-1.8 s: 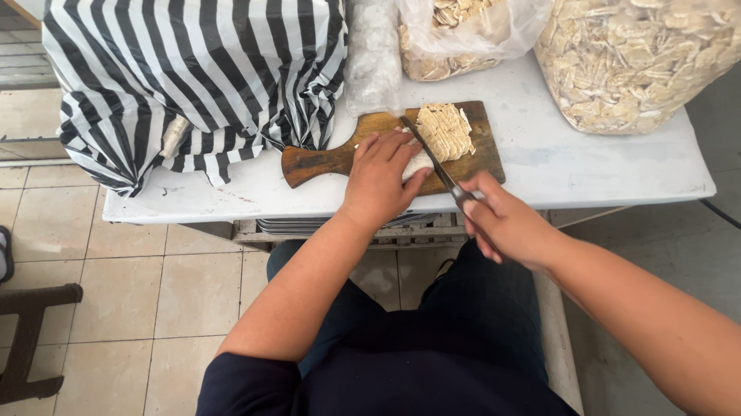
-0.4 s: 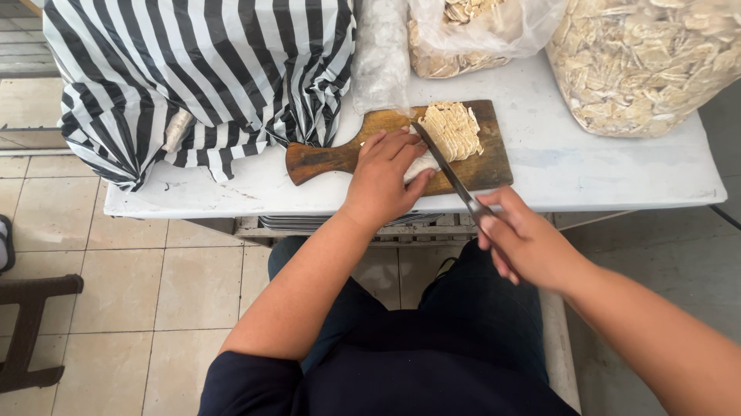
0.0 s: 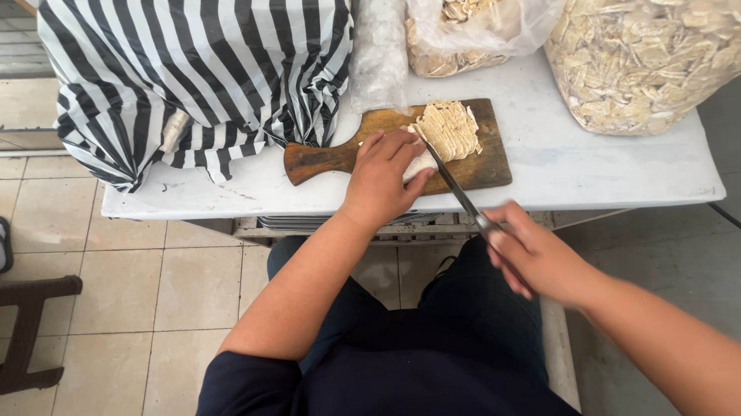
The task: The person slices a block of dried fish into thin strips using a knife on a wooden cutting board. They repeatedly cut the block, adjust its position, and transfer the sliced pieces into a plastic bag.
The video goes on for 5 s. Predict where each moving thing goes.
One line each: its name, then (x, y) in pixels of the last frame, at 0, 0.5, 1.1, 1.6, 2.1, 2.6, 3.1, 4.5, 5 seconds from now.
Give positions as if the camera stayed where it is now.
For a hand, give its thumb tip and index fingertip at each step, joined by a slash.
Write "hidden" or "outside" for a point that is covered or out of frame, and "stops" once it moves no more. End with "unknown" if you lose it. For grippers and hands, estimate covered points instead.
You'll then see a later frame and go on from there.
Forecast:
knife with brown wooden handle: (472, 210) (474, 202) (448, 180) (481, 225) (467, 205) (456, 194) (490, 225) (488, 219) (459, 197)
right hand: (490, 237)/(482, 223) (498, 233)/(486, 215) (465, 206)/(457, 190) (503, 253)/(494, 237) (489, 236)/(478, 217) (468, 214)/(462, 202) (514, 256)/(501, 235) (511, 251)/(500, 232) (478, 223)/(469, 209)

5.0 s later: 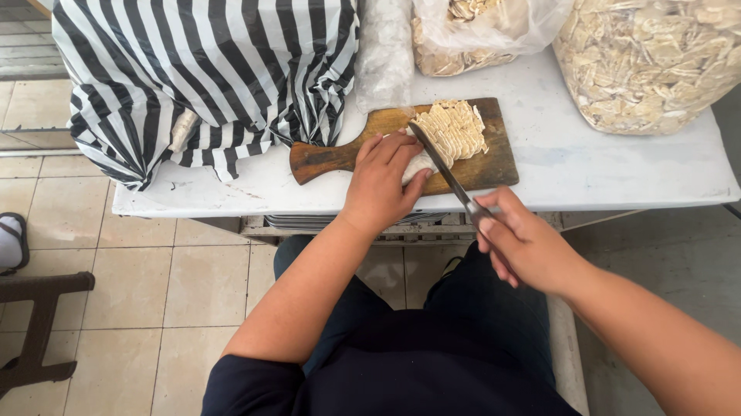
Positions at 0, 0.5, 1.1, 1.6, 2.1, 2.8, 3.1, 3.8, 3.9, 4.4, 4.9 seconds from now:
knife with brown wooden handle: (463, 196) (479, 223) (472, 200) (457, 189) (484, 228) (477, 207) (492, 206) (512, 199) (518, 200) (531, 190) (537, 188)
pile of thin beige slices: (453, 129) (453, 129) (453, 129) (453, 129) (453, 129) (460, 133) (475, 133) (478, 135) (473, 135) (475, 134) (481, 134)
left hand: (427, 172)/(421, 148) (426, 171)/(419, 147) (425, 173)/(419, 147) (425, 174)/(419, 148) (426, 172)/(418, 147) (390, 129)/(397, 120) (394, 128)/(400, 120) (448, 126)/(457, 117) (444, 119)/(463, 100) (447, 121)/(470, 93) (457, 118)/(482, 93)
right hand: (483, 223)/(474, 209) (501, 250)/(491, 239) (495, 231)/(484, 214) (473, 212)/(465, 200) (502, 249)/(494, 242) (501, 230)/(489, 219) (515, 232)/(501, 220) (537, 230)/(523, 214) (544, 230)/(531, 214) (554, 217)/(543, 201) (554, 218)/(544, 196)

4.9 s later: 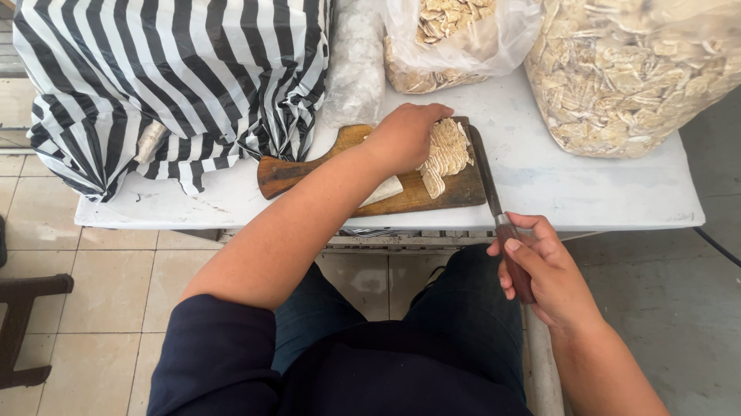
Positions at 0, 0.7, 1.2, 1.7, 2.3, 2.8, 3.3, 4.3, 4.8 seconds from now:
knife with brown wooden handle: (497, 209) (494, 211) (480, 220) (439, 230) (431, 233) (438, 229) (436, 231) (428, 231) (413, 211)
left hand: (422, 135)/(447, 111) (418, 125)/(450, 101) (367, 111)/(377, 103) (367, 138)/(367, 136) (384, 187)/(370, 149) (377, 209)/(366, 156) (381, 205)/(375, 155) (384, 196)/(382, 170) (385, 196)/(381, 169)
right hand: (511, 241)/(504, 217) (510, 244)/(502, 220) (497, 259)/(489, 227) (460, 262)/(450, 238) (454, 264)/(445, 239) (456, 258)/(444, 229) (452, 257)/(441, 224) (447, 263)/(432, 228) (428, 236)/(416, 206)

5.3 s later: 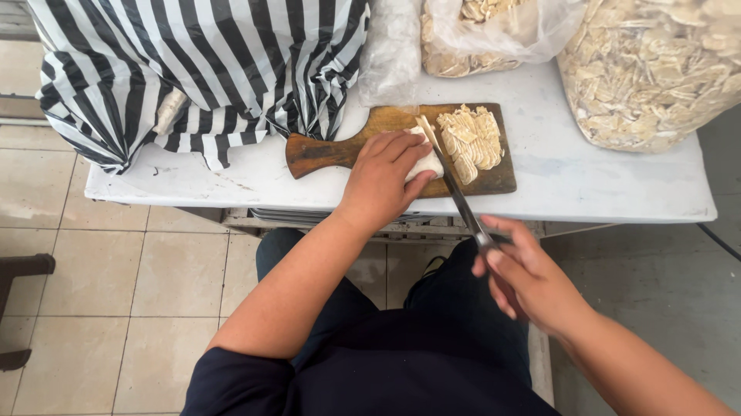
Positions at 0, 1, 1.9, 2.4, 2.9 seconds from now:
knife with brown wooden handle: (475, 225) (461, 204) (465, 209) (473, 228) (468, 211)
right hand: (493, 255)/(482, 223) (477, 228)/(468, 214) (481, 236)/(470, 218) (491, 254)/(480, 237) (484, 241)/(474, 221)

